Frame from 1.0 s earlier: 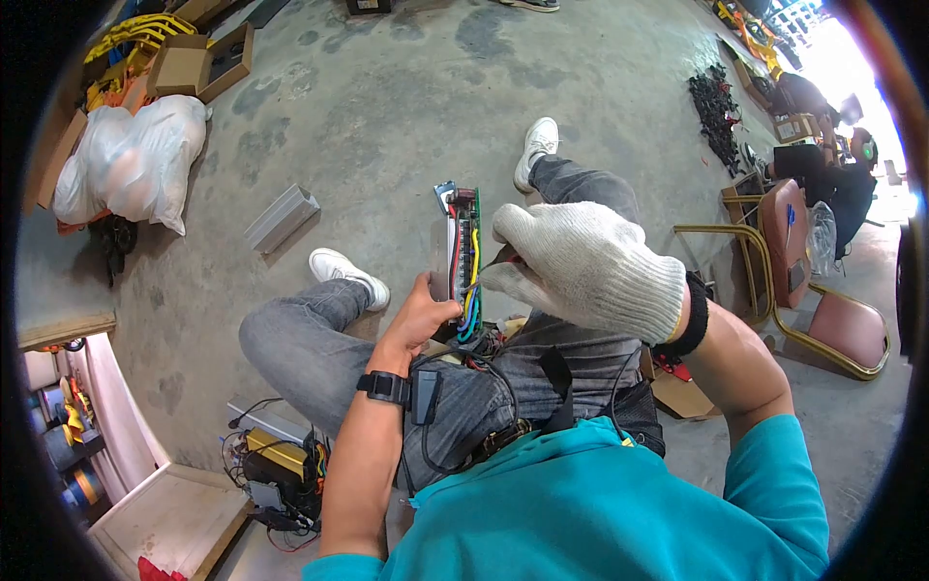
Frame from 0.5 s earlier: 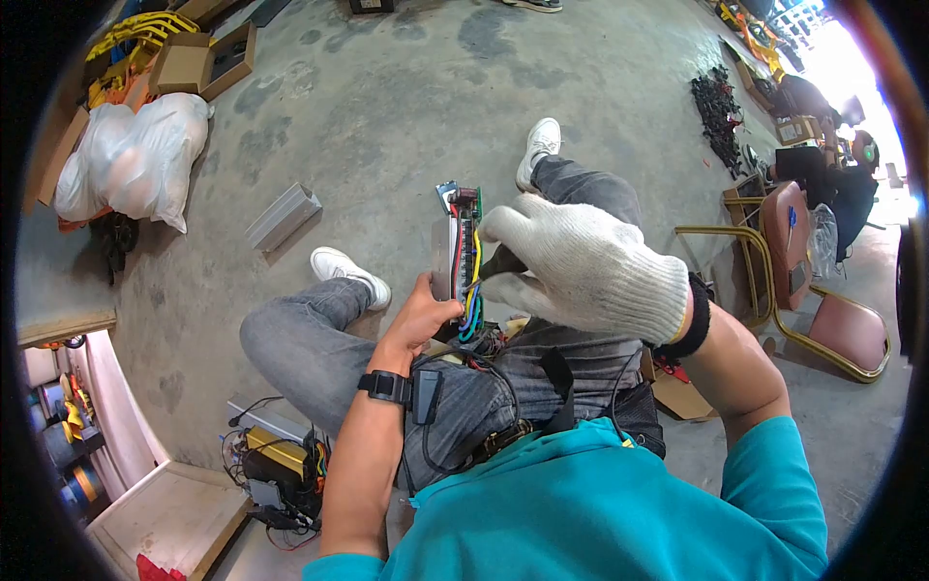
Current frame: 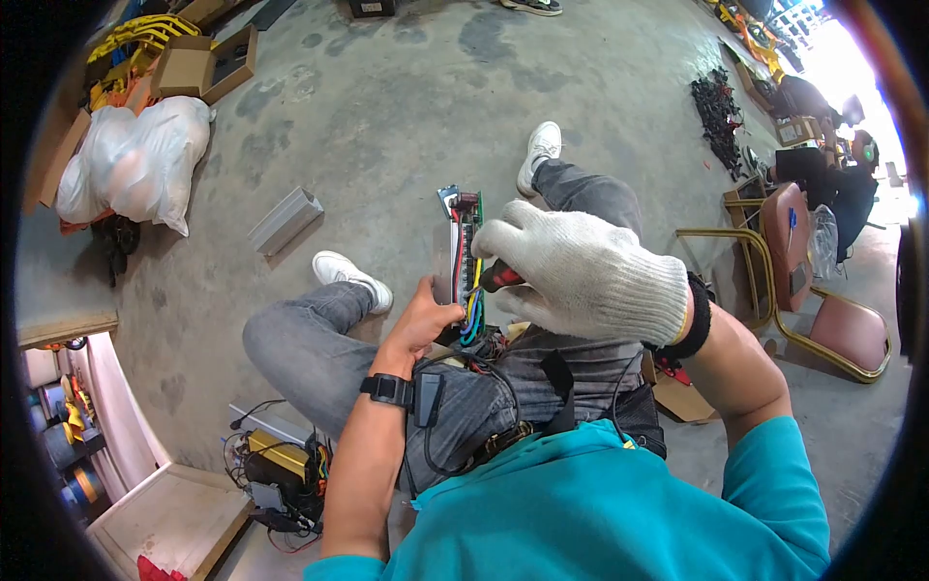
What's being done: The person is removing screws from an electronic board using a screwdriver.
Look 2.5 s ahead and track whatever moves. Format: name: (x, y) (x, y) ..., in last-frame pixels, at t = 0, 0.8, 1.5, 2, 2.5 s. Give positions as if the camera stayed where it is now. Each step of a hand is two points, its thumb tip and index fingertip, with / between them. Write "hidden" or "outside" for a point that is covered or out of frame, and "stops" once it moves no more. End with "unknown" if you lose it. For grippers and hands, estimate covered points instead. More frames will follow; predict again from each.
green circuit board with colored wires: (464, 269) (463, 267) (400, 239) (379, 231) (371, 225)
red and black screwdriver: (501, 276) (509, 241) (510, 192) (508, 224) (503, 227)
left hand: (459, 308)/(444, 281) (456, 310)/(445, 282) (393, 277)/(414, 254) (368, 259)/(396, 239) (362, 252)/(389, 233)
right hand: (515, 284)/(506, 248) (532, 233)/(529, 210) (520, 183)/(518, 190) (508, 220)/(515, 231) (506, 223)/(510, 232)

